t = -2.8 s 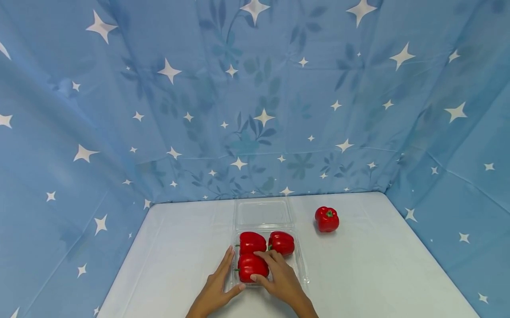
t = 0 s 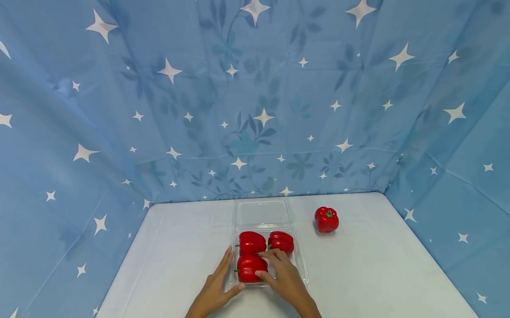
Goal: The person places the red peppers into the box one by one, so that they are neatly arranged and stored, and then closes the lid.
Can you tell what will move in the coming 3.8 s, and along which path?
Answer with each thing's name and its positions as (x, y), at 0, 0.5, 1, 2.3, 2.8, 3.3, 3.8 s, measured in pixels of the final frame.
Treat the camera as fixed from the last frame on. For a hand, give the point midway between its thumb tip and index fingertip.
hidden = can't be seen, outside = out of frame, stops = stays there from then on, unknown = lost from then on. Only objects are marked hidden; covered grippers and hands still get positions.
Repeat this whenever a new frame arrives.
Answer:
right hand: (261, 265) (277, 253) (307, 233) (334, 221) (336, 221) (338, 218) (337, 216)

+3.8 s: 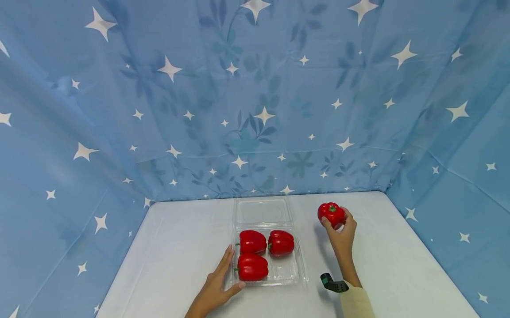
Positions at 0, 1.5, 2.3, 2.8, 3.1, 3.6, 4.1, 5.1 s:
red bell pepper: (331, 216) (320, 222) (306, 230) (294, 247) (290, 253) (288, 259) (287, 262) (286, 264)
right hand: (337, 215) (326, 220) (313, 229) (299, 246) (293, 252) (290, 257) (287, 262) (287, 262)

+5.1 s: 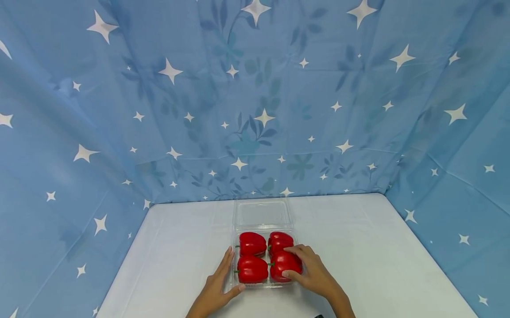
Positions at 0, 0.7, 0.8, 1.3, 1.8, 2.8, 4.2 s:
right hand: (287, 264) (285, 266) (285, 266) (285, 265) (286, 263) (292, 253) (299, 228)

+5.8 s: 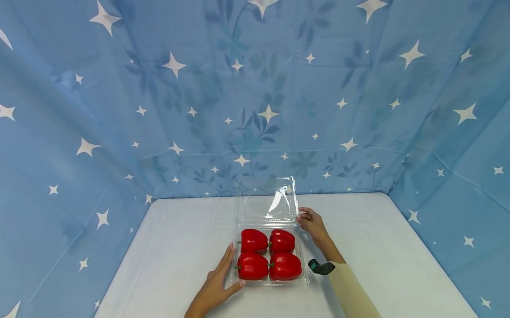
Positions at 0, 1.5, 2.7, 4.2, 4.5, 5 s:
clear plastic clamshell box: (269, 238) (268, 252) stops
left hand: (244, 265) (227, 250) (236, 263) (236, 268) (235, 269) (236, 259)
right hand: (301, 215) (309, 230) (307, 234) (310, 264) stops

